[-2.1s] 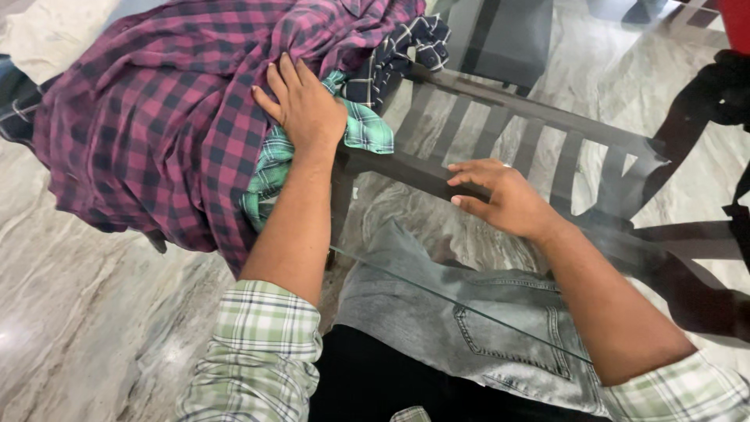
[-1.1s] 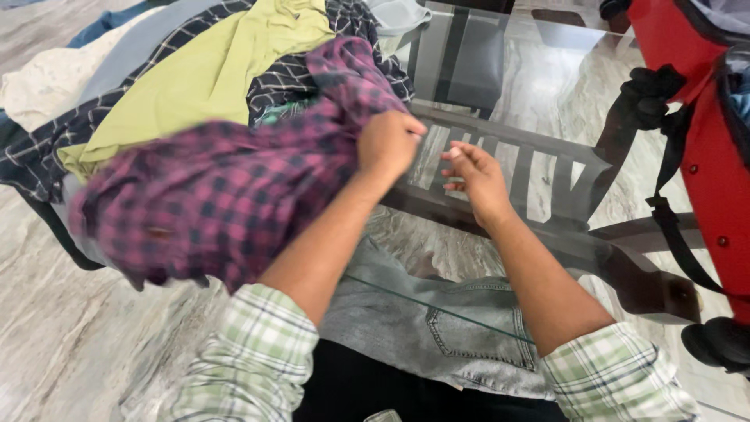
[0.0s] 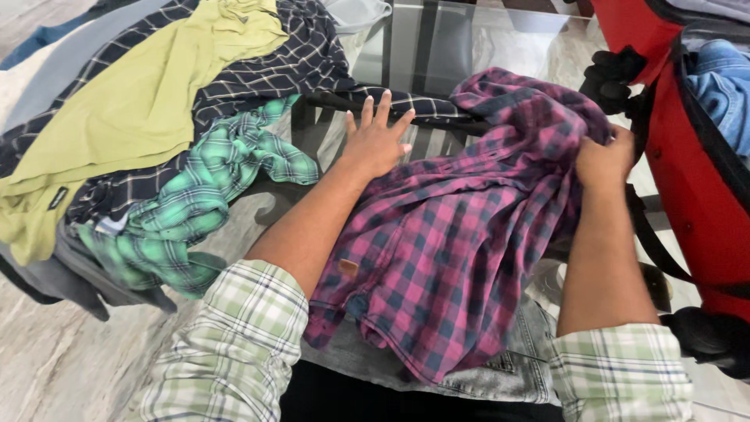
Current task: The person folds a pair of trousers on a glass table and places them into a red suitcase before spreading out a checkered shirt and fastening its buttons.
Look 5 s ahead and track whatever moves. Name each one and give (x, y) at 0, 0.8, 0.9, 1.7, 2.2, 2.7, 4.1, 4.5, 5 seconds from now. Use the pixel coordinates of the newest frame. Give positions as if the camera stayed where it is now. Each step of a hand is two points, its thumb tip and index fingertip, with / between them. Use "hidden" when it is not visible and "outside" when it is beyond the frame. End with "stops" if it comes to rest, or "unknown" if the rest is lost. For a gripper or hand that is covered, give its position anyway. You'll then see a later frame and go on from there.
pink and navy checkered shirt: (469, 223) (441, 223) (436, 223) (455, 253) (463, 251) (448, 245) (412, 205) (449, 129) (452, 125)
left hand: (408, 148)/(409, 109) (301, 113)/(296, 110) (263, 114)/(259, 109) (491, 210)/(473, 194) (430, 114)/(429, 112) (329, 115)/(311, 100) (353, 107)/(354, 92) (333, 107)/(329, 100) (315, 99)/(315, 93)
right hand: (586, 139)/(602, 123) (478, 163)/(518, 157) (482, 165)/(520, 152) (515, 150)/(503, 133) (536, 128)/(528, 130) (513, 127)/(503, 124) (424, 221)/(452, 150) (536, 145)/(556, 88) (488, 199)/(527, 160)

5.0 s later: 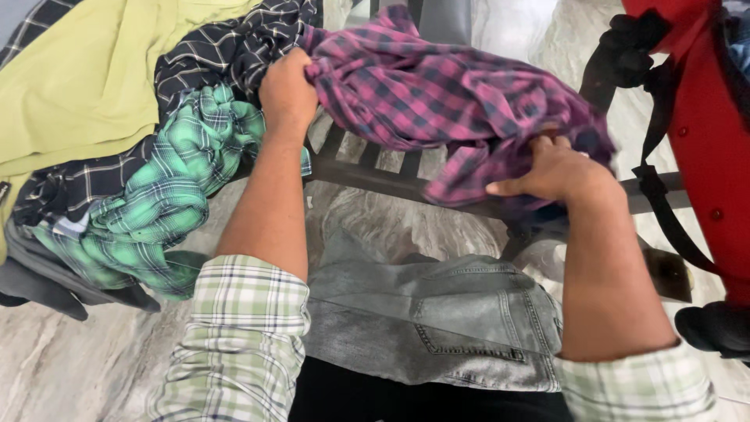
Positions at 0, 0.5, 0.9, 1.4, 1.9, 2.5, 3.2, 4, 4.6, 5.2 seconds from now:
pink and navy checkered shirt: (463, 105) (461, 95) (458, 94) (440, 82) (484, 134) (469, 136) (467, 90) (472, 153) (471, 182) (462, 190)
left hand: (308, 73)/(307, 67) (289, 78)/(287, 62) (329, 134)/(337, 100) (280, 45)/(259, 29) (344, 119)/(355, 103) (337, 168)/(350, 155) (332, 51)/(330, 43) (349, 72)/(348, 58) (357, 79)/(351, 45) (333, 105)/(325, 108)
right hand: (501, 188)/(543, 144) (618, 121)/(617, 103) (513, 143)/(524, 110) (629, 126)/(616, 110) (565, 172)/(561, 166) (512, 206)/(517, 194) (595, 114)/(590, 115) (531, 162)/(543, 127) (565, 142)/(577, 102) (591, 178)/(589, 158)

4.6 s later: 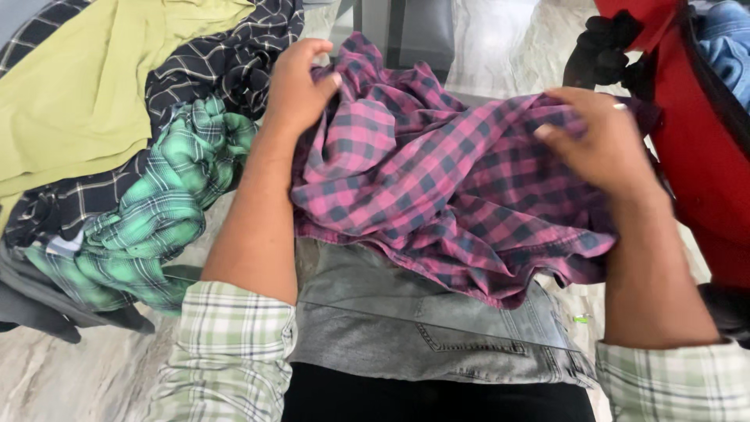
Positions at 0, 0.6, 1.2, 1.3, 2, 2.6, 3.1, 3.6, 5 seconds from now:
pink and navy checkered shirt: (457, 182) (449, 190) (445, 156) (446, 154) (445, 159) (445, 162) (448, 167) (448, 166) (445, 161)
left hand: (342, 87)/(335, 54) (320, 113)/(312, 117) (276, 58)/(278, 57) (254, 49)/(252, 45) (351, 45)/(358, 50) (369, 110)/(370, 83) (332, 142)/(357, 124) (349, 119)/(358, 101) (357, 84)/(346, 72)
right hand: (543, 139)/(552, 101) (571, 173)/(568, 154) (552, 124)/(568, 87) (549, 123)/(577, 73) (538, 128)/(531, 122) (631, 118)/(627, 101) (588, 156)/(567, 138) (541, 142)/(549, 114) (536, 115)/(535, 108)

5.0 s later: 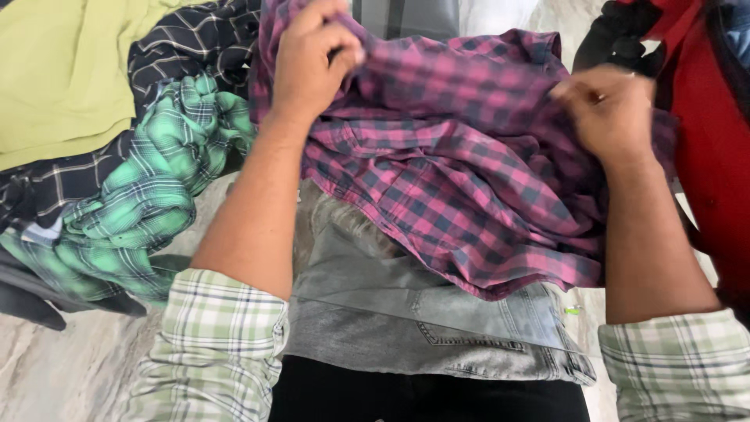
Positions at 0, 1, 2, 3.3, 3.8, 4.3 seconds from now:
left hand: (364, 68)/(353, 54) (369, 25)/(361, 21) (350, 30)/(341, 32) (353, 26)/outside (331, 54)/outside (334, 122)/(327, 100)
right hand: (557, 104)/(556, 96) (582, 91)/(588, 77) (615, 82)/(621, 79) (524, 170)/(524, 113) (598, 56)/(602, 24) (541, 192)/(543, 168)

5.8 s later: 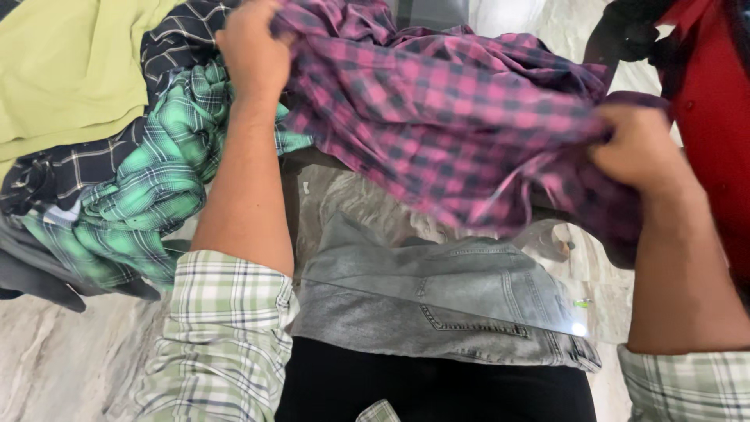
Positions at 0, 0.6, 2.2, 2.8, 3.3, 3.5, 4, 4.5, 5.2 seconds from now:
pink and navy checkered shirt: (457, 123) (442, 86) (447, 123) (453, 116) (434, 100) (435, 102) (457, 128) (464, 126) (502, 133)
left hand: (287, 33)/(269, 8) outside (268, 11)/(271, 18) (330, 103)/(330, 86) unknown
right hand: (600, 147)/(593, 120) (594, 100)/(598, 73) (514, 146)/(516, 138) (461, 209)/(453, 175) (461, 146)/(475, 152) (530, 96)/(531, 104) (646, 152)/(618, 151) (531, 199)/(513, 180) (599, 172)/(582, 147)

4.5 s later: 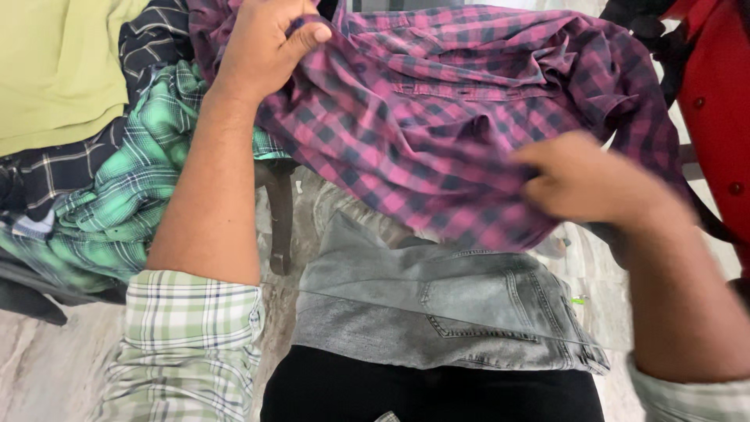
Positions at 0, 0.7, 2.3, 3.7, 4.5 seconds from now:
pink and navy checkered shirt: (457, 117) (499, 124) (432, 109) (434, 106) (428, 105)
left hand: (327, 38)/(312, 26) (447, 135)/(460, 117) unknown
right hand: (530, 193)/(510, 173) (604, 164)/(585, 138) (476, 116)/(496, 76) (572, 135)/(559, 97) (442, 168)/(428, 138)

